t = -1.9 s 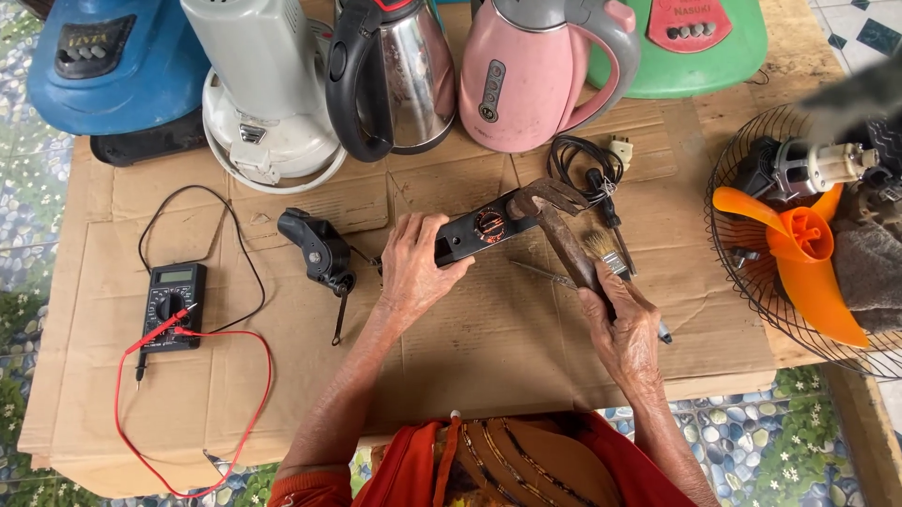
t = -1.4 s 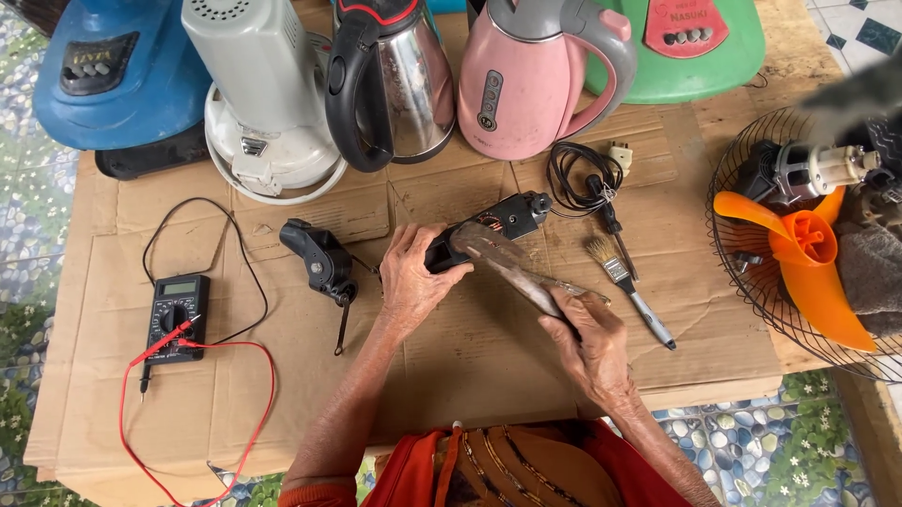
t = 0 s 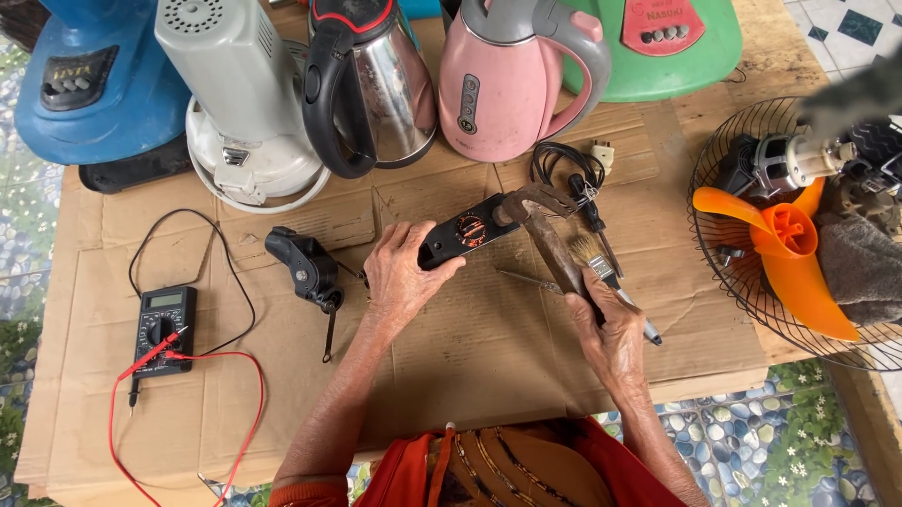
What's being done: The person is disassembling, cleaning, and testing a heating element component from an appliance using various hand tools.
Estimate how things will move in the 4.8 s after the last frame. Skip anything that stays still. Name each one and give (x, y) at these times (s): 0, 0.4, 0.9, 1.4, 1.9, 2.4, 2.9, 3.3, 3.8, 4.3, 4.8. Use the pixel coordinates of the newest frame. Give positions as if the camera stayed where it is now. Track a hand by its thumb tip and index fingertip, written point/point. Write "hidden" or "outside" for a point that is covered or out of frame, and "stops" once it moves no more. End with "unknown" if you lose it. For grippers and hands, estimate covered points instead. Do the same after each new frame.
claw hammer with wooden handle: (561, 261) (560, 264) (559, 254) (559, 253) (574, 277) (563, 251) (555, 244) (651, 267) (674, 266) (679, 260) (674, 273)
left hand: (461, 262)/(434, 227) (482, 253)/(461, 213) (482, 250)/(459, 212) (484, 250)/(460, 212) (484, 248)/(458, 211) (486, 250)/(458, 215) (486, 249)/(465, 196) (488, 248)/(463, 211) stops
right hand: (570, 295)/(579, 266) (565, 296)/(576, 268) (571, 288)/(582, 260) (571, 286)/(579, 259) (584, 312)/(594, 287) (574, 282)/(586, 256) (568, 270)/(577, 243) (663, 307)/(679, 284) (684, 279)/(691, 260) (671, 283)/(694, 262) (571, 300)/(571, 279)

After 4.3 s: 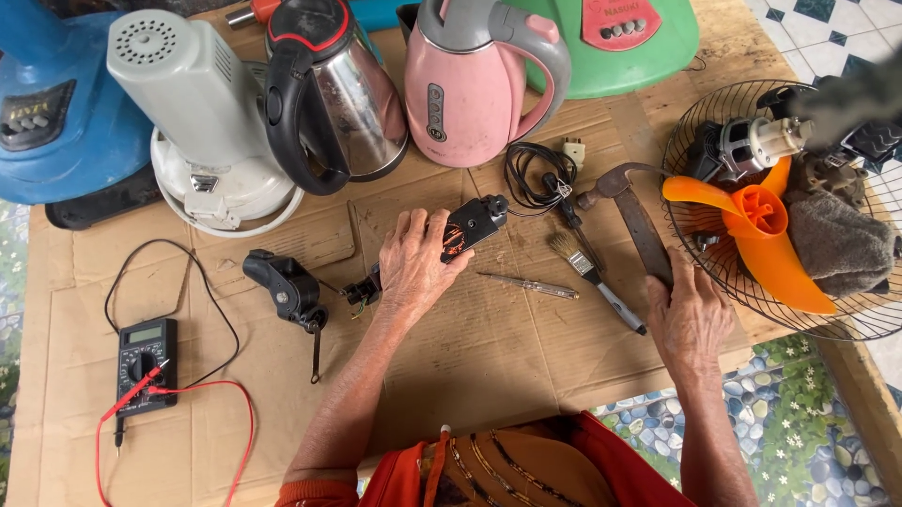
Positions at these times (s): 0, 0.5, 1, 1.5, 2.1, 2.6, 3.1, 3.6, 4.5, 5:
clear tester screwdriver: (530, 284) (526, 283) (566, 242) (520, 224) (517, 222) (508, 226) (489, 230) (499, 209) (492, 223) (473, 228)
right hand: (650, 274)/(670, 251) (554, 298)/(553, 277) (599, 241)/(600, 238) (538, 214)/(547, 208) (537, 212)/(540, 205) (517, 230)/(512, 216) (487, 240)/(477, 220) (488, 202)/(500, 190) (492, 223)/(498, 216) (481, 224)/(474, 216)

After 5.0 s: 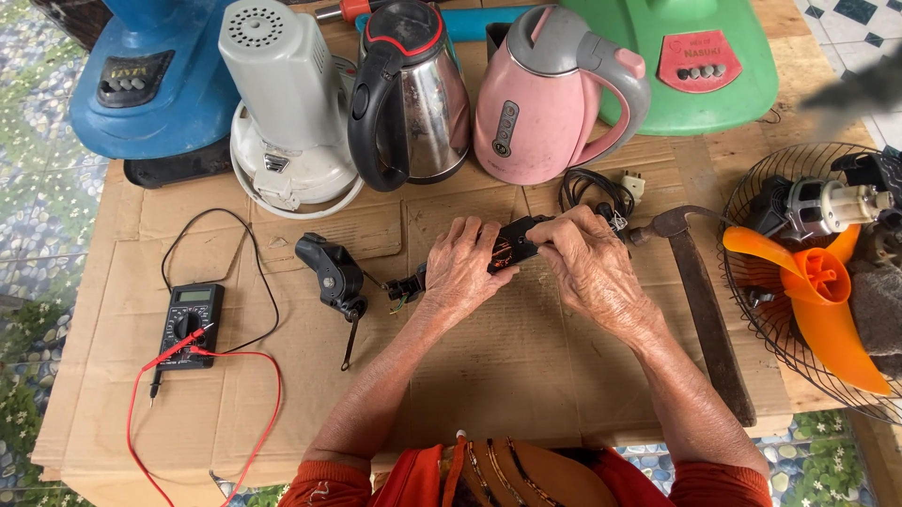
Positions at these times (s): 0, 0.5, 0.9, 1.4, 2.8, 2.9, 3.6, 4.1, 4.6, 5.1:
clear tester screwdriver: (543, 245) (545, 235) (544, 238) (534, 243) (543, 235) (542, 234) (538, 235) (546, 230) (531, 260) (544, 268)
right hand: (544, 242)/(539, 233) (539, 233)/(553, 222) (525, 239)/(529, 221) (523, 242)/(520, 224) (534, 237)/(530, 220) (537, 236)/(538, 221) (533, 240)/(525, 226) (520, 228)/(543, 217) (514, 260)/(517, 253) (522, 270)/(524, 266)

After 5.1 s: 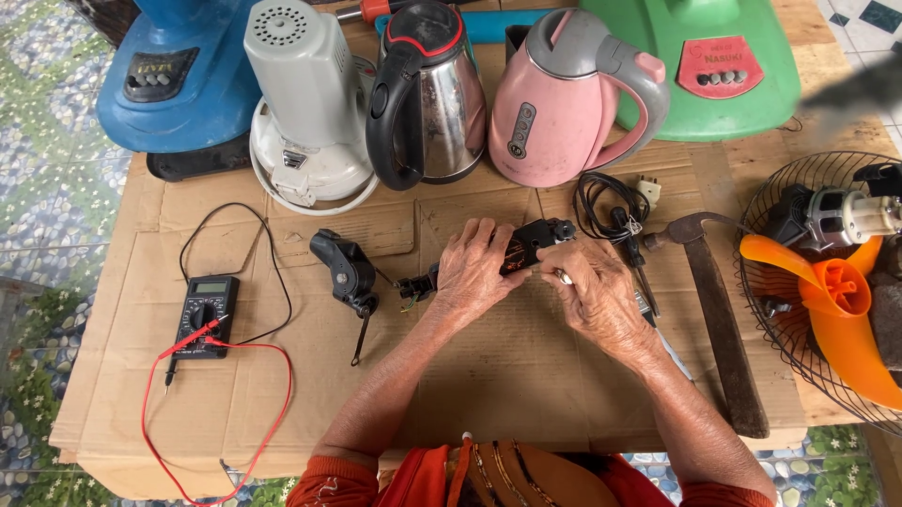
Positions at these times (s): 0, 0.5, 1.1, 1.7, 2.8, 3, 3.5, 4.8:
clear tester screwdriver: (557, 272) (569, 279) (570, 253) (560, 232) (544, 275) (558, 278) (553, 214) (525, 220)
right hand: (535, 273)/(537, 269) (548, 282)/(552, 276) (563, 255)/(575, 250) (533, 228)/(543, 218) (524, 326)/(531, 305) (537, 283)/(542, 271) (528, 201)/(536, 195) (507, 207)/(502, 191)

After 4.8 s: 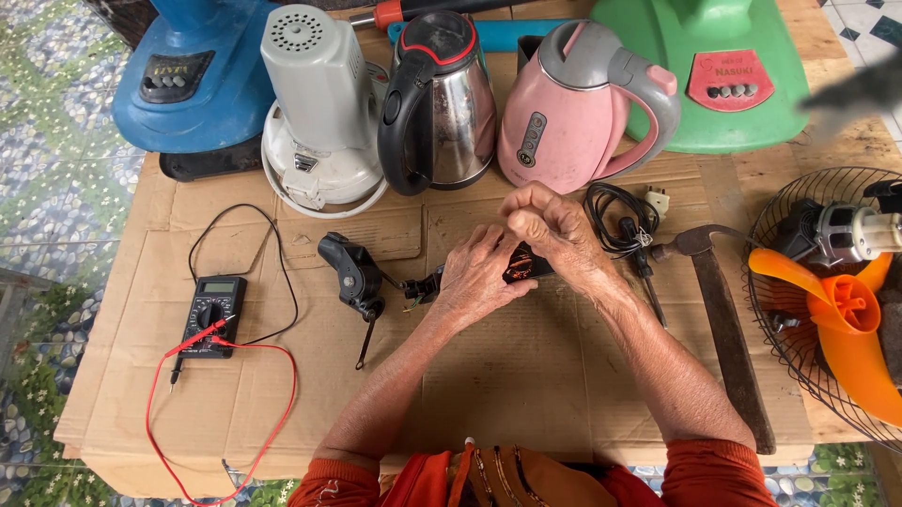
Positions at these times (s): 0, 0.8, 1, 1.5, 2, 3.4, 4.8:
clear tester screwdriver: (533, 228) (556, 222) (559, 224) (554, 225) (545, 226) (550, 221) (503, 216)
black component with copper coil: (493, 270) (494, 269) (495, 269) (495, 270) (497, 270) (497, 269) (478, 257)
left hand: (532, 287)/(518, 241) (530, 288)/(518, 244) (530, 288)/(520, 243) (532, 287)/(520, 242) (531, 287)/(518, 243) (531, 287)/(519, 243) (510, 280)/(500, 234)
right hand: (515, 214)/(510, 198) (544, 201)/(528, 204) (542, 203)/(528, 202) (526, 209)/(528, 221) (526, 237)/(515, 238) (548, 202)/(524, 205) (494, 193)/(474, 197)

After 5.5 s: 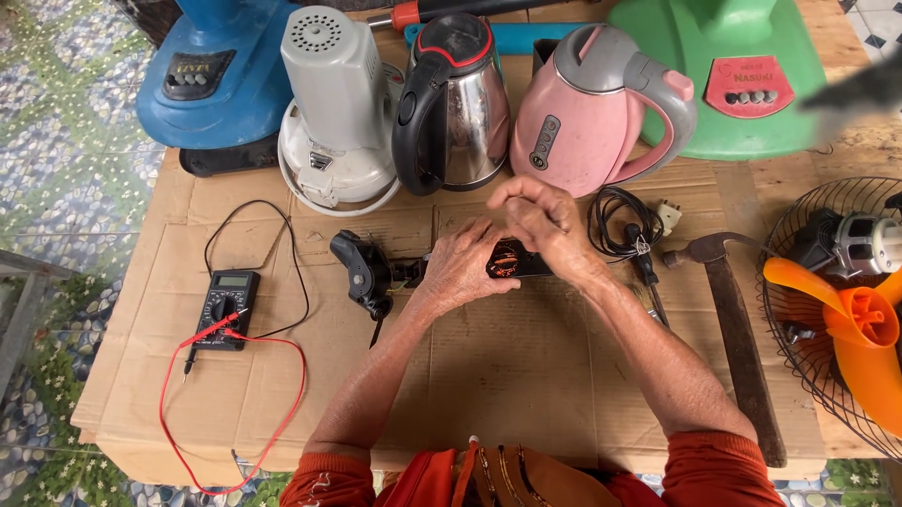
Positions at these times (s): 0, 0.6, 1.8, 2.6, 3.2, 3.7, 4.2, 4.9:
right hand: (516, 201)/(492, 200) (511, 217)/(487, 215) (440, 284)/(434, 267) (505, 207)/(485, 210) (458, 262)/(446, 263) (502, 228)/(480, 226) (534, 234)/(510, 237) (524, 207)/(499, 207)

